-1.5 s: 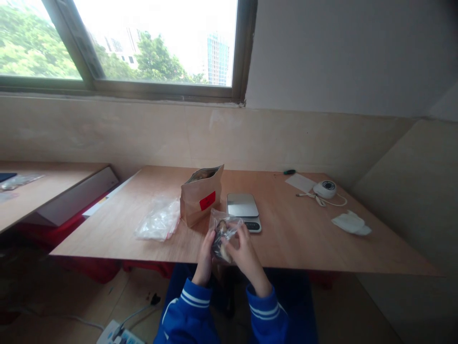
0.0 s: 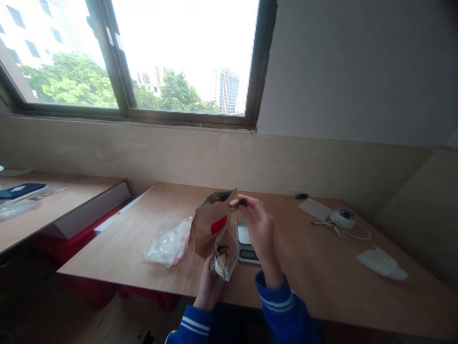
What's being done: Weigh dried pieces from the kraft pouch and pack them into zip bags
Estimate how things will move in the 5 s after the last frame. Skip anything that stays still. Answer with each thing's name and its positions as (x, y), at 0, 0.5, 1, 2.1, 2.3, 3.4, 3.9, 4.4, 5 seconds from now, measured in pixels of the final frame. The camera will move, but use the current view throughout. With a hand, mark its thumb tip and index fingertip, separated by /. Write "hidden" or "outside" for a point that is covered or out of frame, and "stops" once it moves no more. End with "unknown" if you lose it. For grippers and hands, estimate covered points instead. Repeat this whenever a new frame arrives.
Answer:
clear zip bag: (225, 256) (226, 256) (228, 259) (230, 262) (231, 260) (235, 261) stops
pale dried slice: (220, 266) (221, 267) hidden (224, 269) (225, 266) (234, 261) (251, 245) (219, 202) (219, 202)
right hand: (241, 206)/(239, 198) (247, 235)/(239, 230) (234, 258)/(233, 251) (221, 201)/(214, 190) (236, 218)/(230, 209) (233, 263)/(234, 247) (251, 247)/(258, 233) (228, 203)/(233, 185) (239, 258)/(235, 253)

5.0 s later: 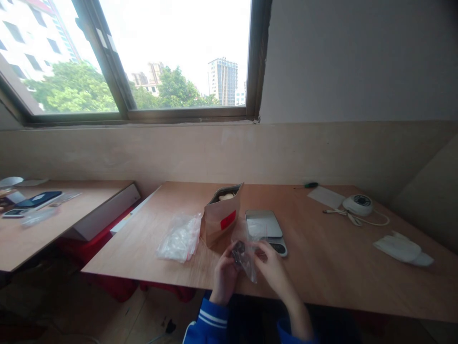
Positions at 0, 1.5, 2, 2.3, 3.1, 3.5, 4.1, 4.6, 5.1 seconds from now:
kraft paper pouch with red label: (223, 216) (223, 216) (223, 216) (223, 216) (223, 216) (240, 233) (222, 211) (231, 220) (222, 207)
clear zip bag: (246, 256) (245, 261) (248, 261) (249, 262) (255, 250) (257, 266) (269, 245) (255, 260) (247, 258)
dark dried pieces: (238, 252) (225, 194) (229, 192) hidden hidden hidden hidden hidden hidden
left hand: (234, 257)/(237, 244) (243, 255)/(245, 246) (242, 255)/(246, 246) (241, 253)/(246, 245) (237, 252)/(237, 241) (238, 255)/(238, 251) (227, 239)/(227, 226) (236, 234)/(239, 229) (229, 227)/(229, 220)
right hand: (250, 251)/(246, 247) (224, 193)/(221, 192) (227, 191)/(225, 195) (238, 192)/(226, 192) (271, 227)/(274, 216) (258, 243)/(261, 229) (275, 241)/(279, 224) (257, 246)/(256, 227) (256, 245)/(255, 229)

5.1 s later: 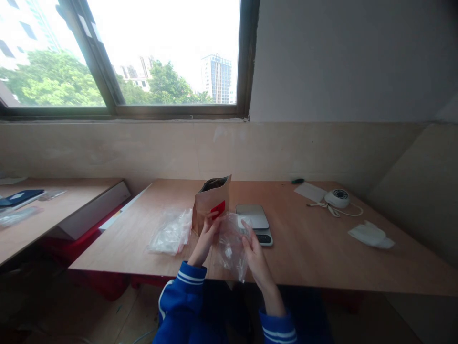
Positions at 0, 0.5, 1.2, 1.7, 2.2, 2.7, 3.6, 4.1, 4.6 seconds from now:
kraft paper pouch with red label: (212, 201) (212, 200) (213, 211) (214, 204) stops
clear zip bag: (233, 246) (221, 242) (171, 229) stops
left hand: (218, 219)/(219, 213) (219, 233)/(217, 218) (163, 217)/(161, 211) (181, 235)/(179, 224) (179, 234)/(178, 224) (175, 236)/(178, 226) (193, 237)/(198, 231) (230, 232)/(236, 226) (232, 234)/(238, 225)
right hand: (243, 235)/(243, 221) (238, 217)/(238, 206) (224, 201)/(216, 184) (222, 217)/(221, 202) (214, 223)/(213, 206) (293, 230)/(291, 229) (268, 241)/(263, 235) stops

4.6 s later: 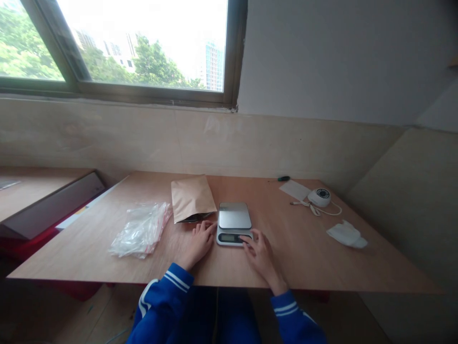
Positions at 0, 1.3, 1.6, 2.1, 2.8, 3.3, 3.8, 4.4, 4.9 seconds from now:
curved brown dried piece: hidden hidden hidden hidden hidden (213, 212) (230, 217) stops
left hand: (210, 235)/(218, 225) (210, 234)/(217, 228) (209, 232)/(214, 231) (196, 222)/(192, 221) (195, 220)/(193, 223) (216, 218)/(214, 221) (203, 219)/(197, 217) (202, 213)/(199, 217) (214, 228)/(211, 233)
right hand: (246, 244)/(241, 238) (267, 237)/(263, 237) stops

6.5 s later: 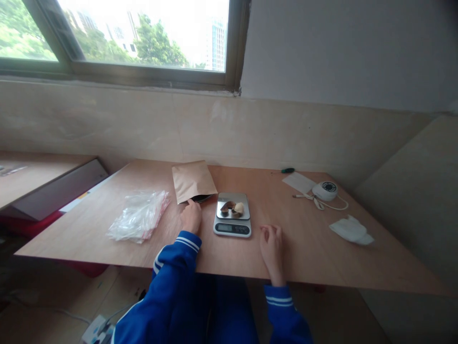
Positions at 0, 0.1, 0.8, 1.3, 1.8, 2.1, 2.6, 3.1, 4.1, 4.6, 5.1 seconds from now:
dark angular dried piece: hidden hidden hidden hidden (191, 201) (196, 206) (227, 193) stops
dark brown dried slice: hidden hidden hidden hidden hidden hidden hidden hidden (201, 196) (214, 194) (242, 199)
left hand: (196, 203)/(192, 204) (197, 202)/(193, 203) (195, 198)/(189, 199) (195, 198)/(187, 198) (190, 205)/(190, 206) (195, 208)/(197, 209) (225, 193)/(225, 189) (195, 195)/(198, 195) (203, 199)/(202, 196) (213, 197)/(212, 196) (242, 197)/(244, 196)

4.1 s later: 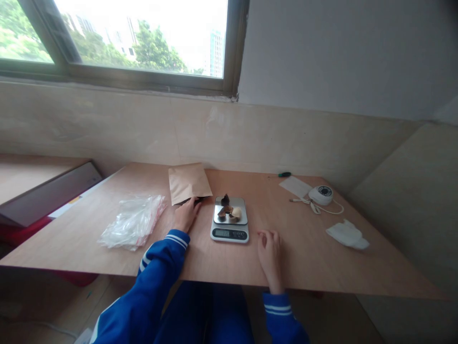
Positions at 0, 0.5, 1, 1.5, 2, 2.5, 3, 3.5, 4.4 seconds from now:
clear zip bag: (134, 221) (134, 221) (134, 221) (134, 221) (134, 221) (134, 221) (134, 221) (134, 221) (184, 220)
dark brown dried slice: (198, 201) (211, 199) (239, 204) stops
left hand: (199, 204)/(198, 201) (210, 202)/(209, 201) (240, 201)/(241, 201) (210, 199)/(212, 199) (186, 212)/(186, 204) (191, 208)/(191, 203) (190, 208)/(190, 202) (162, 214)/(166, 208) (172, 228)/(174, 224)
right hand: (262, 235)/(258, 234) (262, 235)/(258, 235) (262, 234)/(258, 234) (263, 234)/(257, 234) (263, 234)/(258, 234) (255, 233)/(251, 225) (239, 230)/(236, 215) (259, 234)/(258, 227) (211, 236)/(209, 228)

